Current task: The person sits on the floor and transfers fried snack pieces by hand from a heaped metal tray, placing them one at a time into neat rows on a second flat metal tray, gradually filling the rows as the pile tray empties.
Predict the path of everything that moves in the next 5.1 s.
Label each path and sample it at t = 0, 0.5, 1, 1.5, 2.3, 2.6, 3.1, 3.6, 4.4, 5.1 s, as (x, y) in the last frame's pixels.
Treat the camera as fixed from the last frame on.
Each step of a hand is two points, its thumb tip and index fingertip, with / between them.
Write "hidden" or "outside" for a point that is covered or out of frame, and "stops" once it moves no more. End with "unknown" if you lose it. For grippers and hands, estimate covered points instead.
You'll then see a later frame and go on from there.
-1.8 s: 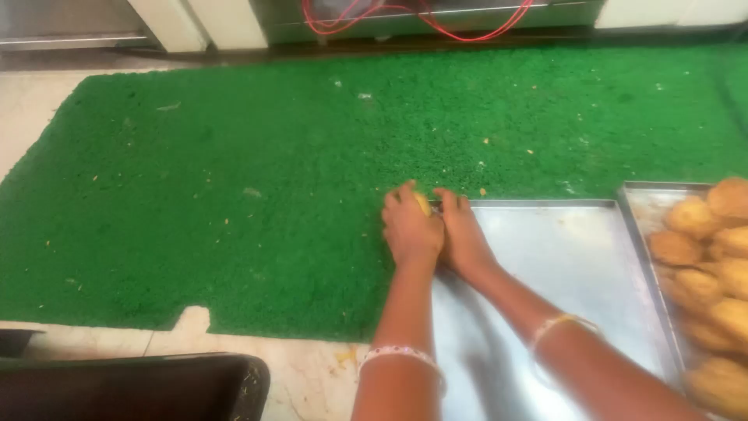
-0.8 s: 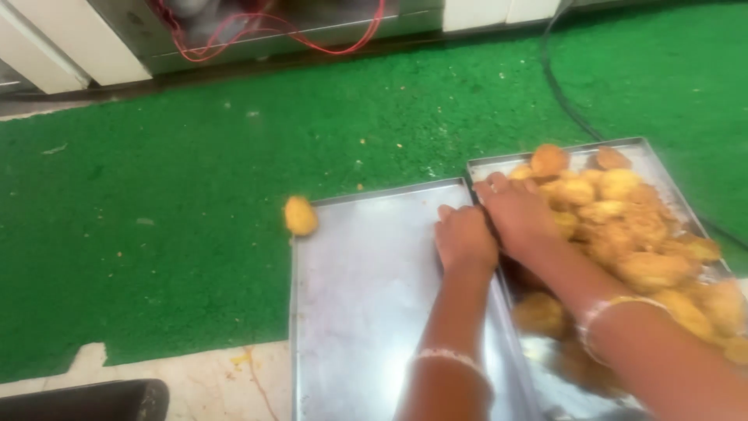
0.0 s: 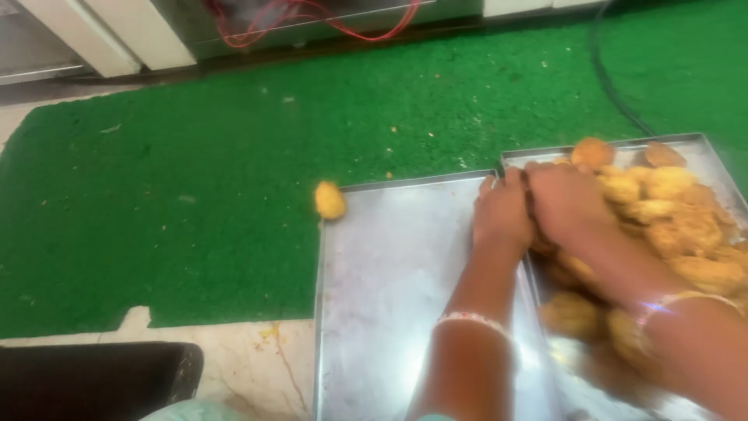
golden fried snack piece: hidden (429, 180) (385, 205) (367, 214) (357, 193) (353, 192) stops
left hand: (523, 205)/(518, 182) (421, 199)/(415, 181) (369, 220)/(363, 204) (347, 220)/(346, 208) (338, 207)/(340, 188) (331, 199)/(322, 165) (344, 205)/(320, 172) (342, 220)/(335, 189) (519, 211)/(522, 194) (522, 217)/(526, 204)
right hand: (536, 191)/(533, 188) (422, 189)/(420, 162) (374, 211)/(380, 191) (354, 234)/(365, 201) (354, 208)/(345, 176) (353, 203)/(342, 173) (347, 214)/(365, 166) (411, 225)/(419, 181) (550, 210)/(541, 172) (538, 231)/(540, 212)

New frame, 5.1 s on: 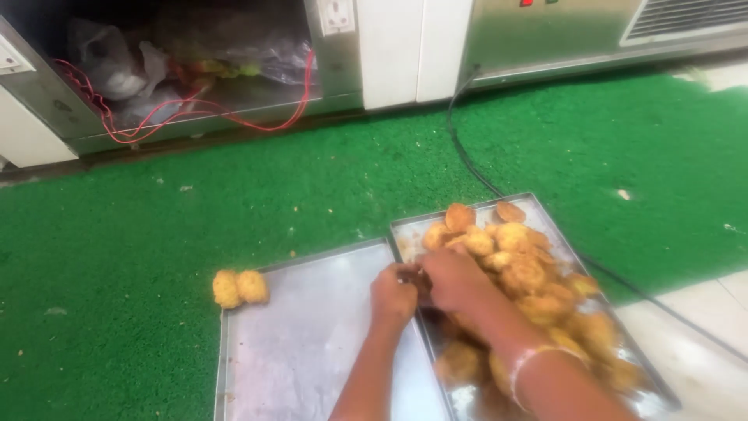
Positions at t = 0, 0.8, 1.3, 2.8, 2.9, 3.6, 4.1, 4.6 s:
golden fried snack piece: hidden (349, 265) (313, 287) (267, 281) stops
left hand: (410, 283)/(412, 270) (343, 283)/(335, 276) (295, 304)/(291, 291) (255, 308)/(247, 305) (252, 306)/(234, 291) (384, 277)/(383, 269) (471, 269)/(449, 253) (456, 272)/(434, 228)
right hand: (422, 296)/(421, 278) (347, 275)/(348, 255) (293, 297)/(305, 279) (247, 294)/(256, 274) (246, 291)/(257, 273) (402, 235)/(407, 231) (454, 257)/(451, 239) (452, 237)/(455, 229)

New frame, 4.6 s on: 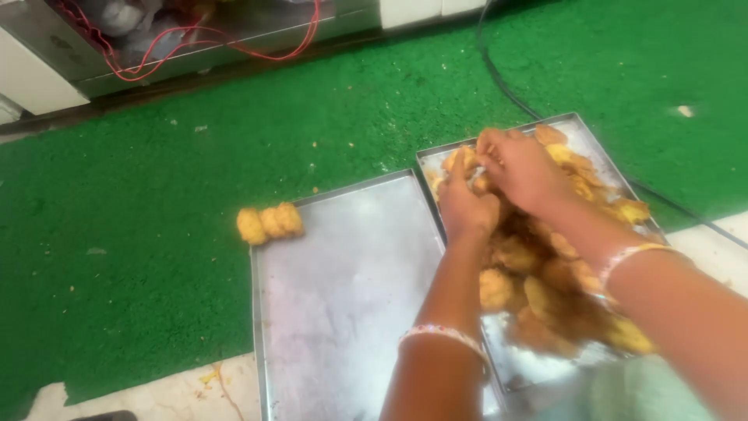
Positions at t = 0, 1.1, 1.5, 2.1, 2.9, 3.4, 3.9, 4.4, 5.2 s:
round golden fried snack piece: (479, 181) (336, 207) (315, 206) (307, 208) stops
left hand: (484, 196)/(461, 151) (335, 202)/(338, 199) (313, 212)/(321, 204) (277, 214)/(280, 195) (286, 219)/(281, 194) (297, 216)/(268, 183) (426, 208)/(420, 176) (509, 200)/(484, 164) (466, 191)/(448, 163)
right hand: (481, 159)/(484, 150) (325, 220)/(320, 193) (311, 226)/(304, 184) (300, 226)/(301, 197) (280, 227)/(292, 194) (316, 233)/(322, 180) (461, 196)/(442, 175) (517, 179)/(506, 161) (461, 175)/(457, 144)

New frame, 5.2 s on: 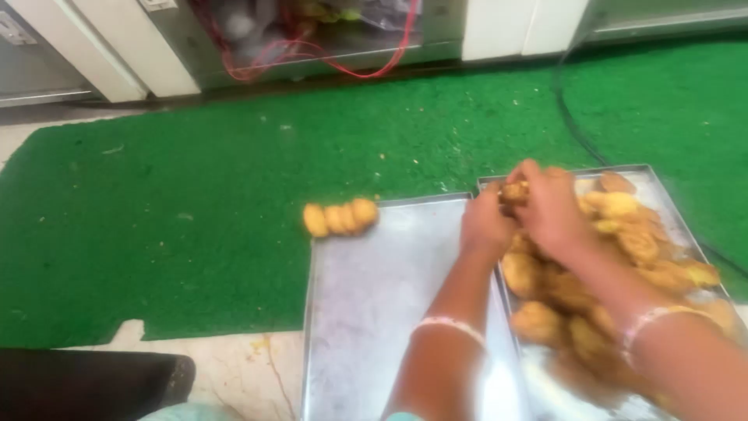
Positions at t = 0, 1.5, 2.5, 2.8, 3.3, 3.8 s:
small golden fried snack piece: (514, 193) (371, 206) (378, 213) stops
round golden fried snack piece: hidden hidden hidden hidden (537, 206) (465, 212)
left hand: (518, 222)/(505, 193) (357, 223)/(354, 189) (525, 233)/(518, 204) (525, 234)/(520, 212) (524, 217)/(520, 195) (460, 195)/(453, 189)
right hand: (517, 207)/(517, 177) (360, 227)/(375, 182) (517, 238)/(521, 225) (539, 238)/(530, 225) (538, 220)/(533, 194) (459, 225)/(453, 185)

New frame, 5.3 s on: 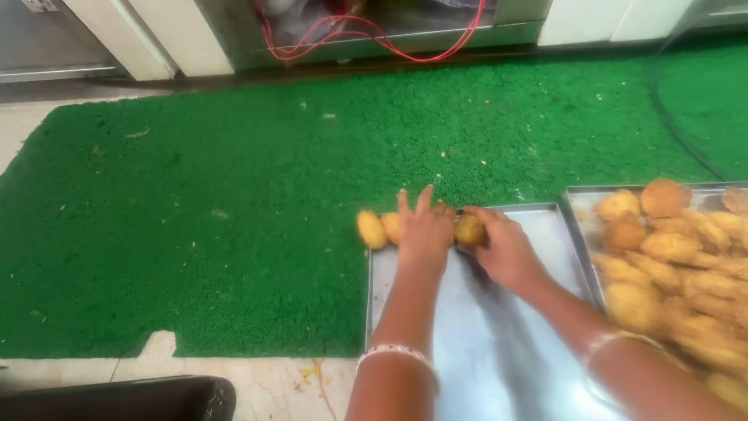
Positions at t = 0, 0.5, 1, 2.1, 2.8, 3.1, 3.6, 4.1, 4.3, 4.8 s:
small golden fried snack piece: (446, 220) (452, 218) (451, 221) hidden (435, 232) stops
browned fried snack piece: hidden hidden hidden hidden hidden hidden outside outside (668, 246) (518, 226)
left hand: (442, 229)/(449, 210) (438, 233)/(455, 208) (439, 241)/(454, 216) (460, 254)/(472, 202) (706, 308)/(721, 270) outside outside outside (720, 234)/(674, 211) (488, 211)/(496, 191)
right hand: (465, 246)/(467, 207) (467, 243)/(475, 207) (466, 244)/(468, 207) (481, 257)/(502, 209) outside outside outside outside (704, 281)/(715, 225) (517, 252)/(522, 204)

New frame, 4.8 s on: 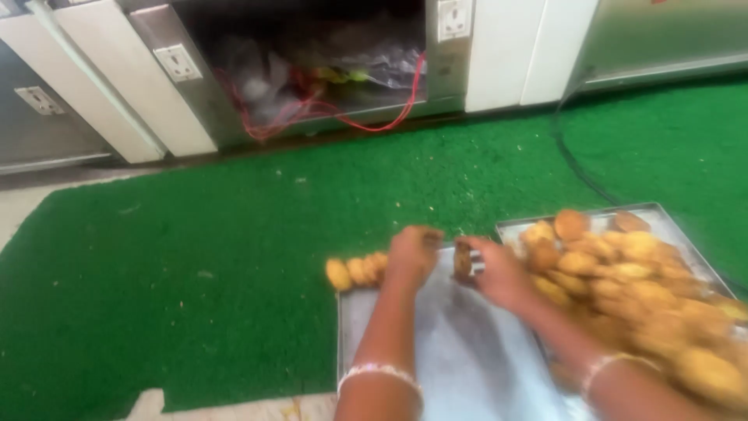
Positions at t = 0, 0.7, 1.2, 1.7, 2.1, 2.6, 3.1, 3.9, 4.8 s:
browned fried snack piece: (463, 262) (428, 266) stops
golden fried snack piece: hidden hidden hidden hidden hidden (660, 275) (658, 276) (668, 254) (482, 263)
yellow fried snack piece: hidden hidden hidden hidden hidden hidden hidden (625, 261) (430, 241)
left hand: (432, 251)/(437, 235) (406, 273)/(410, 251) (411, 272)/(413, 246) (420, 275)/(420, 233) (497, 277)/(500, 230) (624, 295)/(618, 278) (666, 308)/(649, 270) (635, 286)/(618, 254) (435, 239)/(412, 233)
right hand: (455, 280)/(455, 242) (427, 270)/(422, 248) (420, 266)/(422, 248) (452, 276)/(447, 236) (522, 269)/(517, 244) (650, 285)/(661, 259) (650, 292)/(650, 266) (654, 264)/(653, 243) (469, 263)/(482, 254)

